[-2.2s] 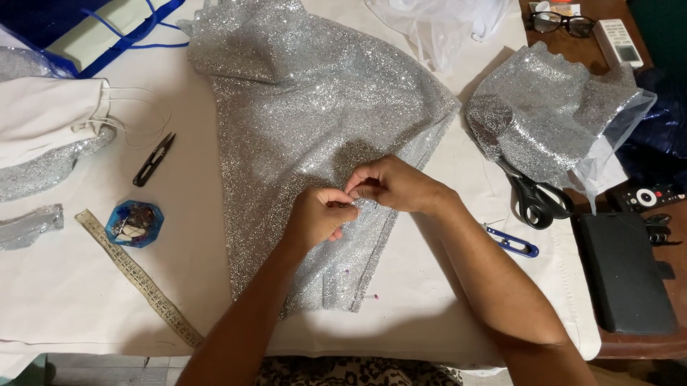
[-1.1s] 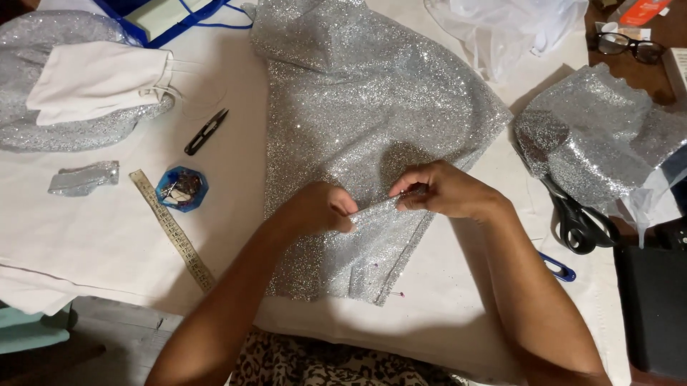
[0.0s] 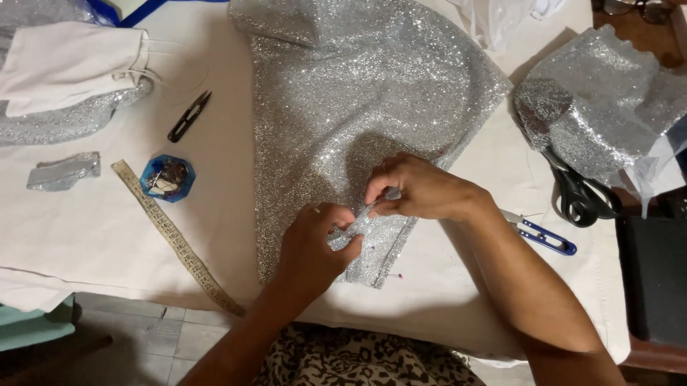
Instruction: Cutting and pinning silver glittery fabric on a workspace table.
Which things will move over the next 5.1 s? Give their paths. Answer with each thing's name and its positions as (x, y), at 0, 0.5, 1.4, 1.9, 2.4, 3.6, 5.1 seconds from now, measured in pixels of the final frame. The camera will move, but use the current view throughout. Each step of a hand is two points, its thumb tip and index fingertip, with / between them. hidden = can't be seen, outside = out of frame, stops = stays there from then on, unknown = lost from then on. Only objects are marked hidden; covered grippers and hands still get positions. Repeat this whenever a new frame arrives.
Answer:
large silver glittery fabric garment: (356, 118) (360, 124) (354, 124) (355, 126) (349, 122) (341, 133) (346, 127)
left hand: (359, 242)/(347, 224) (382, 262)/(387, 265) (397, 273)/(393, 271) (399, 271)/(392, 274) (385, 277)/(387, 272) (285, 258)/(288, 265) (344, 270)/(343, 273)
right hand: (374, 212)/(368, 209) (452, 158)/(443, 141) (447, 170)/(456, 161) (424, 202)/(433, 199) (415, 249)/(410, 241) (391, 286)/(378, 276) (382, 279)/(380, 289)

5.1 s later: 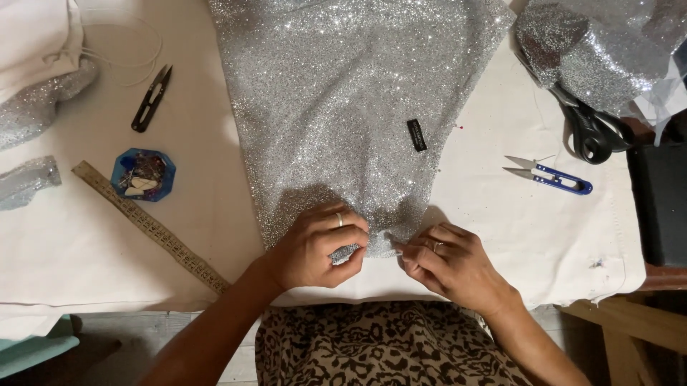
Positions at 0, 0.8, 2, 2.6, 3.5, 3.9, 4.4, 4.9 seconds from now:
large silver glittery fabric garment: (343, 86) (345, 85) (349, 86) (348, 92) (346, 77) (347, 75) stops
left hand: (364, 247)/(363, 251) (370, 255)/(380, 251) (365, 252)/(392, 255) (392, 226)/(399, 212) (348, 186)/(353, 163) (356, 173)/(360, 163) (348, 171)/(352, 168) (344, 165)/(349, 160)
right hand: (406, 250)/(406, 261) (440, 235)/(446, 227) (424, 235)/(435, 228) (433, 204)/(438, 203) (373, 169)/(361, 160) (371, 170)/(362, 161) (407, 168)/(391, 149) (409, 158)/(384, 139)

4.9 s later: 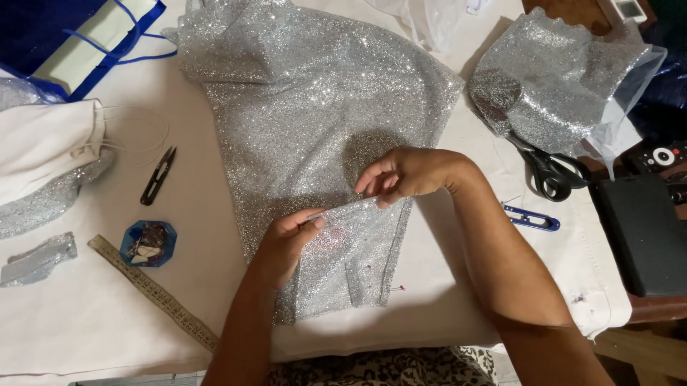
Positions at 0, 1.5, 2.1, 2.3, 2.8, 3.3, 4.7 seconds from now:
large silver glittery fabric garment: (322, 142) (320, 143) (322, 144) (322, 143) (320, 147) (319, 151) (311, 149)
right hand: (379, 209)/(358, 194) (341, 206)/(338, 205) (345, 213)/(339, 208) (347, 213)/(341, 208) (347, 215)/(342, 204) (403, 165)/(395, 153) (318, 208)/(315, 200)

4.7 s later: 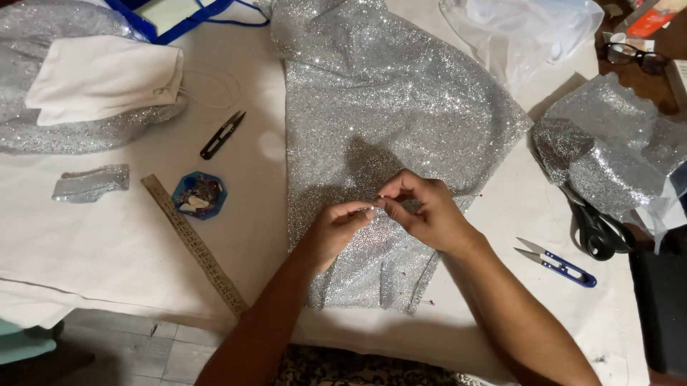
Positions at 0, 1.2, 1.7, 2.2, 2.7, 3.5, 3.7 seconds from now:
left hand: (372, 216)/(381, 210) (370, 214)/(371, 210) (376, 221)/(379, 215) (373, 228)/(377, 217) (373, 229)/(378, 217) (367, 230)/(367, 218) (372, 226)/(371, 215)
right hand: (379, 206)/(380, 197) (379, 207)/(376, 201) (380, 198)/(378, 196) (381, 199)/(377, 197) (380, 197)/(376, 196) (450, 170)/(444, 155) (628, 178)/(620, 165)

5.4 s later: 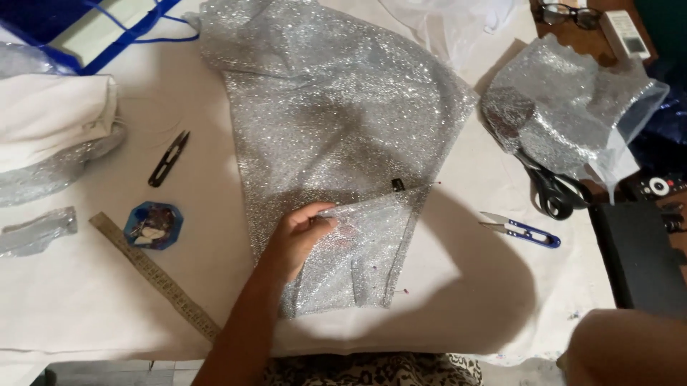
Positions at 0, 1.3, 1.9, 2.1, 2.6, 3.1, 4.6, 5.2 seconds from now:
left hand: (335, 225)/(338, 208) (330, 216)/(335, 211) (328, 215)/(335, 210) (327, 214)/(335, 209) (328, 213)/(336, 208) (328, 213)/(338, 206) (369, 210)/(353, 207) (359, 211)/(346, 203)

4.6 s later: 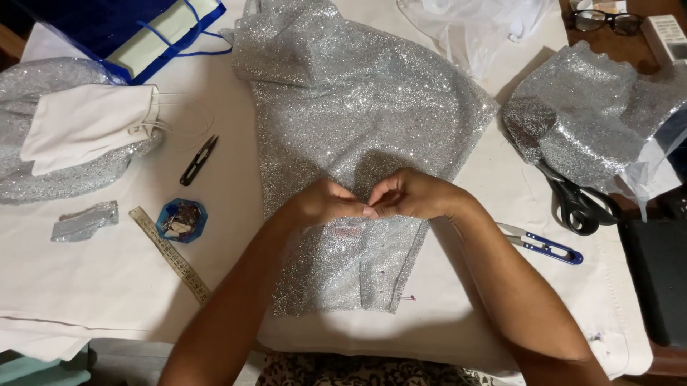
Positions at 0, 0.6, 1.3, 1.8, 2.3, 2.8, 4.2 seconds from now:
left hand: (378, 213)/(365, 210) (369, 213)/(359, 206) (371, 213)/(368, 210) (370, 211)/(367, 209) (369, 214)/(366, 211) (371, 219)/(371, 215) (357, 227)/(357, 218)
right hand: (369, 221)/(365, 214) (385, 209)/(378, 199) (369, 213)/(379, 212) (371, 218)/(384, 219) (374, 227)/(376, 220) (372, 231)/(356, 204) (374, 225)/(366, 215)

